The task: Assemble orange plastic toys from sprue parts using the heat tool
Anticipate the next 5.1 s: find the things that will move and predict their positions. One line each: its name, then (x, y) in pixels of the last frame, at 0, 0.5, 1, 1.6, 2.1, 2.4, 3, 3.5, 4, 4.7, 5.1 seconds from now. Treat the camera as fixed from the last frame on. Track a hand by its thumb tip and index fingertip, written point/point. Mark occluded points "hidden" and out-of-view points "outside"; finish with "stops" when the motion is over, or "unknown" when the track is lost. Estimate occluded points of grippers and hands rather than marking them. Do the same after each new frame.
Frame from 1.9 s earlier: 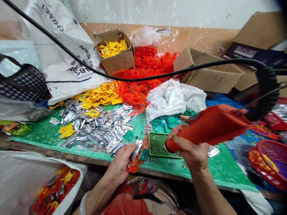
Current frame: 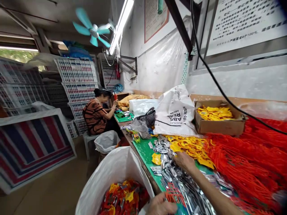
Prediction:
orange toy car body with teal roof and silver sides: (176, 198) (184, 213) outside outside outside outside outside outside outside outside outside
left hand: (177, 210)/(180, 199) outside/(188, 208) outside outside outside outside outside outside outside outside outside
right hand: (174, 157)/(175, 153) (186, 153)/(182, 150) (193, 162)/(188, 158) outside outside outside outside outside outside outside outside

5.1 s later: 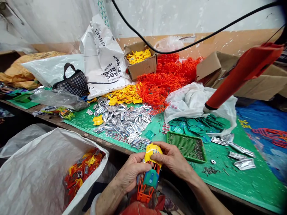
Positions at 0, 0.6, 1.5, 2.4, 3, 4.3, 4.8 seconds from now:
red electric screwdriver: (240, 76) (240, 76) (240, 76) (215, 81) (235, 118) (261, 117) (238, 118)
orange toy car body with teal roof and silver sides: (149, 178) (146, 183) (148, 179) (153, 179) (159, 179) stops
yellow toy car hood: (153, 154) (152, 158) (153, 156) (156, 155) (163, 157) stops
left hand: (154, 169)/(157, 160) (150, 158)/(152, 159) (155, 157)/(156, 158) (158, 156)/(160, 157) (167, 158)/(168, 160) (169, 156)/(170, 161) (168, 157)/(168, 159)
right hand: (151, 155)/(147, 146) (147, 163)/(147, 155) (236, 125)/(255, 113) (185, 102)/(189, 95) (193, 129)/(201, 126) (207, 129)/(219, 116) (188, 136)/(201, 112)

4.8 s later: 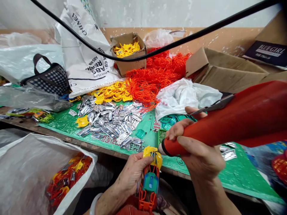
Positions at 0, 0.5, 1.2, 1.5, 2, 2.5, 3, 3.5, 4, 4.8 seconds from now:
red electric screwdriver: (231, 121) (231, 122) (240, 130) (241, 128) (239, 131) (258, 133) (231, 127) (225, 127) (244, 123) (261, 138)
right hand: (177, 138)/(189, 111) (171, 138)/(180, 126) (166, 144)/(173, 148) (167, 143)/(173, 143) (165, 144)/(172, 133) (178, 146)/(190, 120) (186, 133)/(193, 134) (184, 134)/(190, 135) (192, 131)/(202, 123) (179, 149)/(192, 123)

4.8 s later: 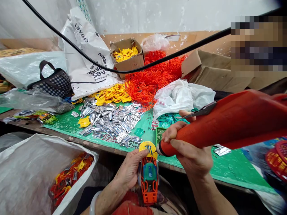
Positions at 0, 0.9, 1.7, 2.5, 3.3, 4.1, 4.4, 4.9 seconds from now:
red electric screwdriver: (226, 122) (213, 130) (212, 120) (210, 118) (229, 123) (216, 122) (217, 124) (215, 133)
yellow toy car hood: (148, 150) (146, 151) (151, 154) stops
left hand: (152, 150)/(153, 152) (150, 152)/(151, 152) (151, 154)/(157, 156) (152, 154)/(156, 157) (150, 151)/(153, 154) (149, 151)/(153, 154) (150, 152)/(153, 155) (149, 152)/(153, 157)
right hand: (169, 139)/(181, 117) (161, 145)/(171, 124) (178, 127)/(184, 128) (177, 127)/(182, 127) (185, 136)/(199, 124) (163, 141)/(171, 136) (163, 142)/(170, 136) (158, 146)/(164, 134)

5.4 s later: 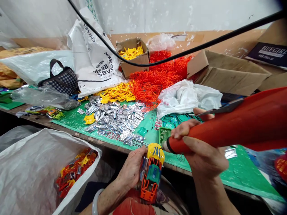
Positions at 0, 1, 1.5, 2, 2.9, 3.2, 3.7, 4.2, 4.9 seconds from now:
red electric screwdriver: hidden (64, 97) (29, 91) (85, 96) (225, 92) (220, 65) stops
orange toy car body with teal roof and silver sides: (152, 174) (136, 174) (38, 170) hidden hidden hidden hidden hidden hidden
yellow toy car hood: (156, 152) (141, 150) (35, 147) hidden hidden hidden hidden hidden hidden
orange plastic toy cage frame: hidden hidden hidden hidden hidden (135, 105) (130, 123) (135, 130) (132, 136)
left hand: (149, 145)/(155, 153) (132, 148)/(133, 152) (30, 155)/(43, 154) (93, 151)/(97, 147) (150, 103)/(149, 102) (137, 107)/(137, 107) (126, 126)/(127, 129) (126, 128)/(129, 135) (136, 134)/(138, 132)

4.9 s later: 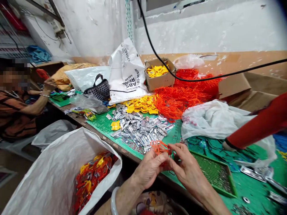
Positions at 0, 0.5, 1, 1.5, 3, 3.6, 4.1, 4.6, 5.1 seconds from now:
orange plastic toy cage frame: (161, 152) (163, 155) (166, 155) (165, 155) (171, 156) (167, 156) (167, 157) (170, 157) (170, 157)
teal plastic toy roof: (172, 155) (177, 156) (175, 158) (174, 160) (181, 161) (177, 160) (176, 164) (178, 164) (178, 163)
left hand: (168, 153)/(168, 150) (167, 149)/(170, 150) (169, 151)/(173, 151) (169, 152)/(173, 151) (173, 154)/(177, 154) (172, 154)/(174, 152) (175, 158)/(174, 154) (177, 158)/(176, 156) (176, 158)/(176, 156)
right hand: (168, 155)/(165, 147) (174, 161)/(175, 149) (170, 162)/(173, 150) (170, 164)/(171, 149) (177, 165)/(180, 152) (172, 164)/(174, 152) (171, 166)/(174, 152) (175, 170)/(179, 156) (176, 168)/(177, 157)

